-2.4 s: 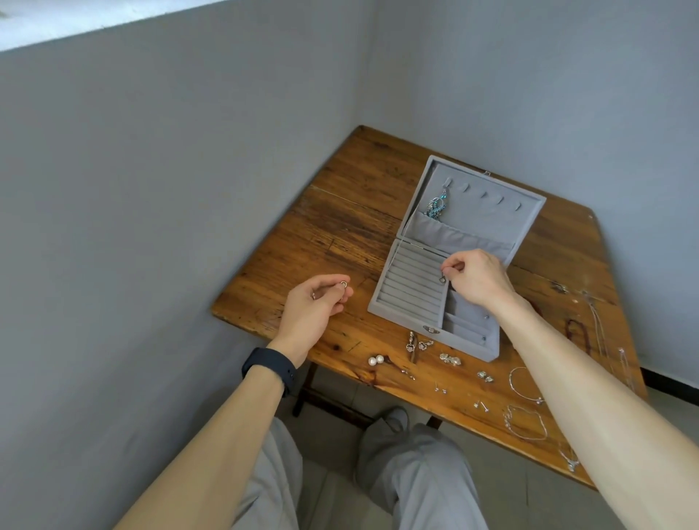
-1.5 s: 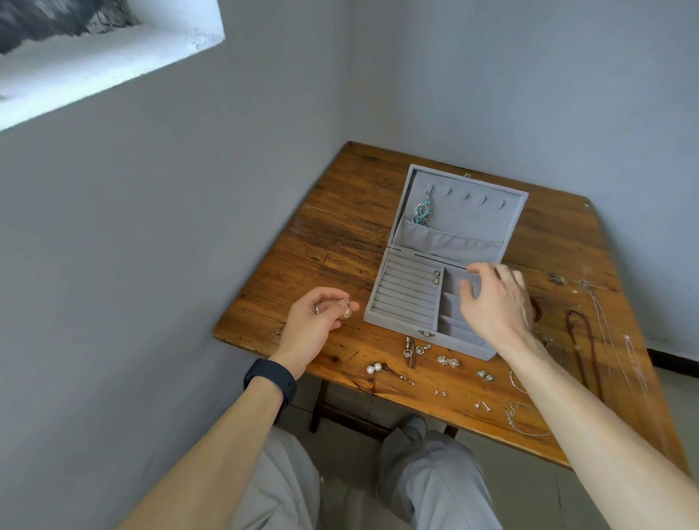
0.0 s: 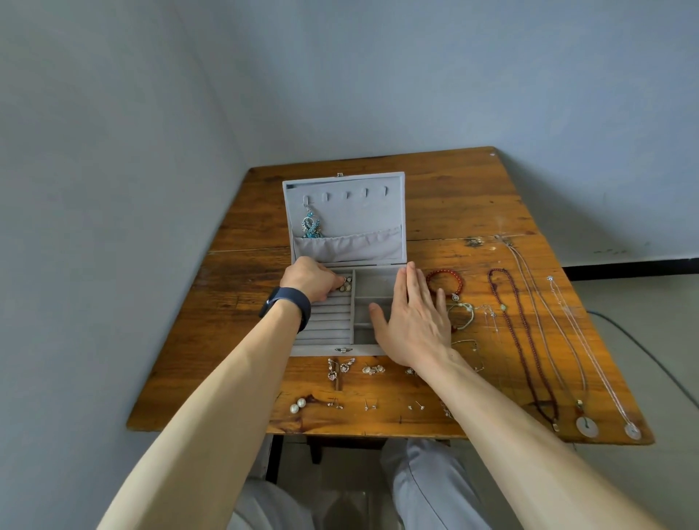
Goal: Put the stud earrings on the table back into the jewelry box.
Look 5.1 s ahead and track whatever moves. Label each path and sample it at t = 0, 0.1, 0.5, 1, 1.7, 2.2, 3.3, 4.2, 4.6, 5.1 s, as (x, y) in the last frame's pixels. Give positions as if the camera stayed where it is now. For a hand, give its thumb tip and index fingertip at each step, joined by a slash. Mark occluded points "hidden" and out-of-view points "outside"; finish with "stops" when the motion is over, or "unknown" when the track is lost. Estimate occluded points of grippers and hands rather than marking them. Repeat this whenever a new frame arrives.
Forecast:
silver drop earring: (346, 366) (346, 366) (346, 366) (346, 366) hidden hidden (420, 411) (319, 308) (316, 298) (304, 295)
silver drop earring: (332, 372) (332, 372) (332, 372) (332, 372) (332, 372) (332, 372) (326, 361) hidden hidden (247, 350)
left hand: (341, 274)/(333, 282) (340, 274)/(332, 281) (337, 276)/(329, 283) (313, 289)/(315, 272) (261, 370)/(241, 341) (261, 372)/(240, 343) (326, 356)/(324, 359) (243, 343)/(237, 344) (241, 342)/(241, 339) (234, 341)/(235, 339)
right hand: (373, 301)/(406, 263) (374, 302)/(407, 264) (373, 303)/(406, 265) (377, 304)/(389, 273) (338, 364)/(357, 363) (340, 359)/(347, 353) (416, 423)/(413, 403) (322, 318)/(314, 308) (317, 297)/(312, 291) (305, 288)/(300, 290)

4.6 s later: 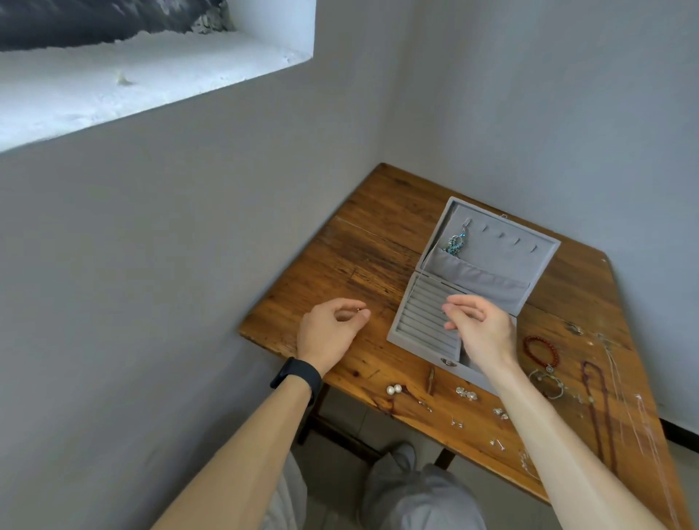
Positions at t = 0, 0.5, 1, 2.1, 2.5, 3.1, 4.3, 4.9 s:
silver drop earring: (444, 307) (426, 299) stops
silver drop earring: hidden (364, 320) (364, 322) (386, 315) (395, 313) (421, 292) stops
left hand: (369, 310)/(367, 308) (360, 306)/(362, 305) (360, 307)/(363, 307) (363, 311)/(365, 309) (395, 301)/(398, 297) (428, 282)/(427, 284) (417, 292)/(427, 277) (422, 296)/(431, 281)
right hand: (447, 308)/(446, 300) (430, 293)/(427, 293) (433, 287)/(428, 286) (487, 309)/(485, 302) (531, 338)/(534, 324) (521, 345)/(527, 324) (522, 347)/(528, 326) (520, 350)/(526, 330)

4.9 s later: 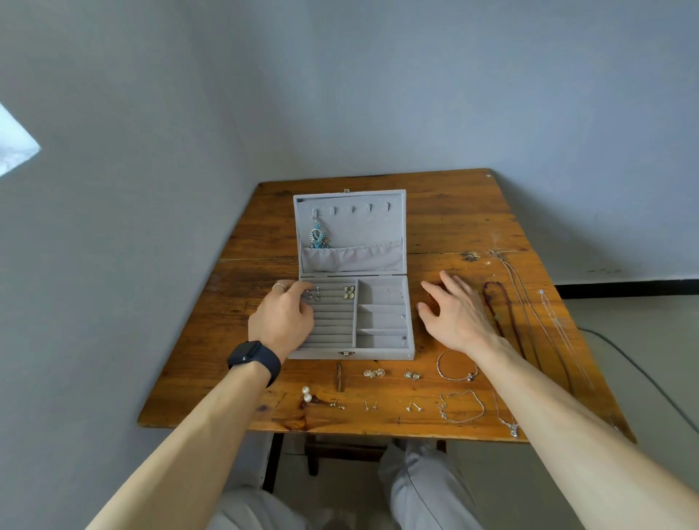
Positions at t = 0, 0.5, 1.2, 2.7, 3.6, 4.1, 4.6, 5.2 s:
round ornate stud earring: (380, 373) (380, 373) (379, 368) (346, 307) stops
left hand: (303, 300)/(310, 281) (352, 359)/(355, 348) (357, 362)/(358, 354) (258, 345)/(261, 336) stops
right hand: (420, 302)/(424, 279) (409, 344)/(406, 331) (380, 372)/(382, 365) (348, 304)/(344, 303) (351, 297)/(350, 298) (342, 303)/(349, 300) (357, 309)/(339, 304) (349, 305)/(347, 299)

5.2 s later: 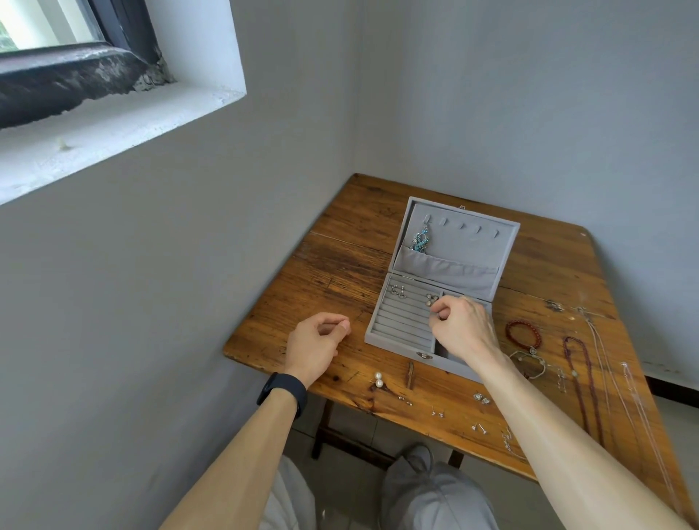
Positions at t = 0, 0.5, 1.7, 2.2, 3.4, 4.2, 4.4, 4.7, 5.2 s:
round ornate stud earring: hidden (372, 324) (428, 316) stops
white pearl stud earring: (378, 376) (378, 376) (378, 376) (378, 376) (378, 376) (378, 376) (378, 376) (373, 369) (366, 357)
white pearl stud earring: (379, 382) (379, 382) (379, 382) (379, 382) (379, 382) (375, 380) (396, 389) (428, 426) (449, 420)
left hand: (345, 321)/(349, 316) (368, 311)/(375, 308) (431, 311)/(431, 305) (426, 311)/(430, 302) (349, 355)/(345, 325) (345, 357)/(341, 326) (353, 365)/(351, 342) (375, 376)/(374, 366) (353, 332)/(348, 327)
right hand: (434, 314)/(431, 307) (456, 336)/(465, 322) (458, 336)/(467, 314) (458, 336)/(467, 314) (415, 372)/(416, 352) (377, 382)/(378, 375) (398, 397)/(398, 389) (431, 436)/(430, 428) (444, 426)/(448, 417)

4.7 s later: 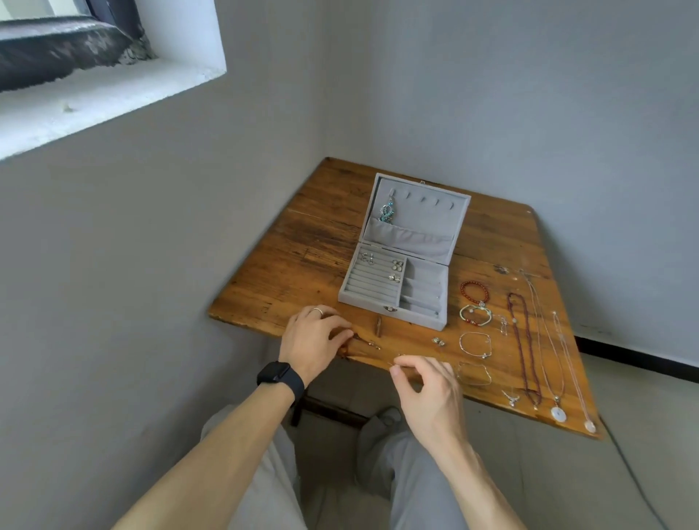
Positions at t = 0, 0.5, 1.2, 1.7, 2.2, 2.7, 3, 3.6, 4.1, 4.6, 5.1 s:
white pearl stud earring: (343, 323) (339, 314) (334, 301) (333, 302) (332, 303) (320, 297) (352, 268) (373, 271) stops
white pearl stud earring: (394, 363) (412, 355) (387, 267) (380, 274) stops
left hand: (350, 327)/(349, 321) (330, 290)/(325, 285) (333, 298)/(331, 295) (333, 299)/(330, 297) (334, 299)/(331, 298) (323, 295)/(321, 289) (354, 267)/(355, 264) (374, 266)/(374, 261) (377, 270)/(380, 261) (379, 273)/(380, 268) (352, 298)/(354, 274)
right hand: (397, 369)/(396, 364) (407, 360)/(410, 351) (389, 269)/(385, 261) (381, 275)/(380, 270) (381, 272)/(380, 268) (397, 280)/(401, 271) (410, 291)/(423, 277) (412, 293)/(424, 276) (411, 293)/(425, 276) (411, 293)/(425, 277) (424, 294)/(431, 278)

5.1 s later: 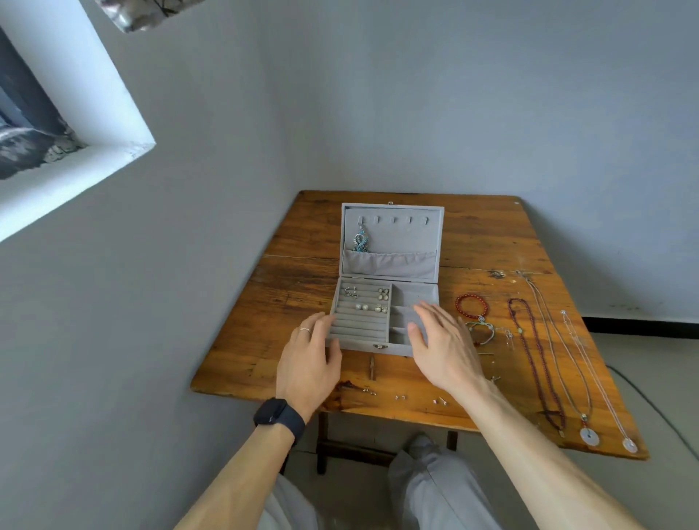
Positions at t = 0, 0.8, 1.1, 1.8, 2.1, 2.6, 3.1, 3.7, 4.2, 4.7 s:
small crystal stud earring: hidden (442, 376) (448, 379) (538, 467) (538, 459) (406, 343) (337, 302) (331, 305) (333, 304) hidden
small crystal stud earring: (436, 373) (436, 373) (436, 373) (428, 364) (425, 360) hidden hidden hidden hidden (344, 304)
left hand: (334, 343)/(332, 317) (335, 376)/(321, 346) (334, 375)/(321, 345) (438, 362)/(431, 355) (423, 358)/(418, 355) (298, 343)/(300, 337) (295, 345)/(298, 343) (296, 346)/(298, 345) (295, 337)/(299, 331) (342, 302)/(343, 300)
right hand: (411, 323)/(417, 302) (446, 377)/(447, 366) (455, 385)/(455, 383) (529, 473)/(537, 469) (537, 469)/(533, 459) (411, 347)/(408, 343) (342, 301)/(341, 301) (337, 303)/(339, 301) (383, 327)/(391, 311) (388, 337)/(396, 315)

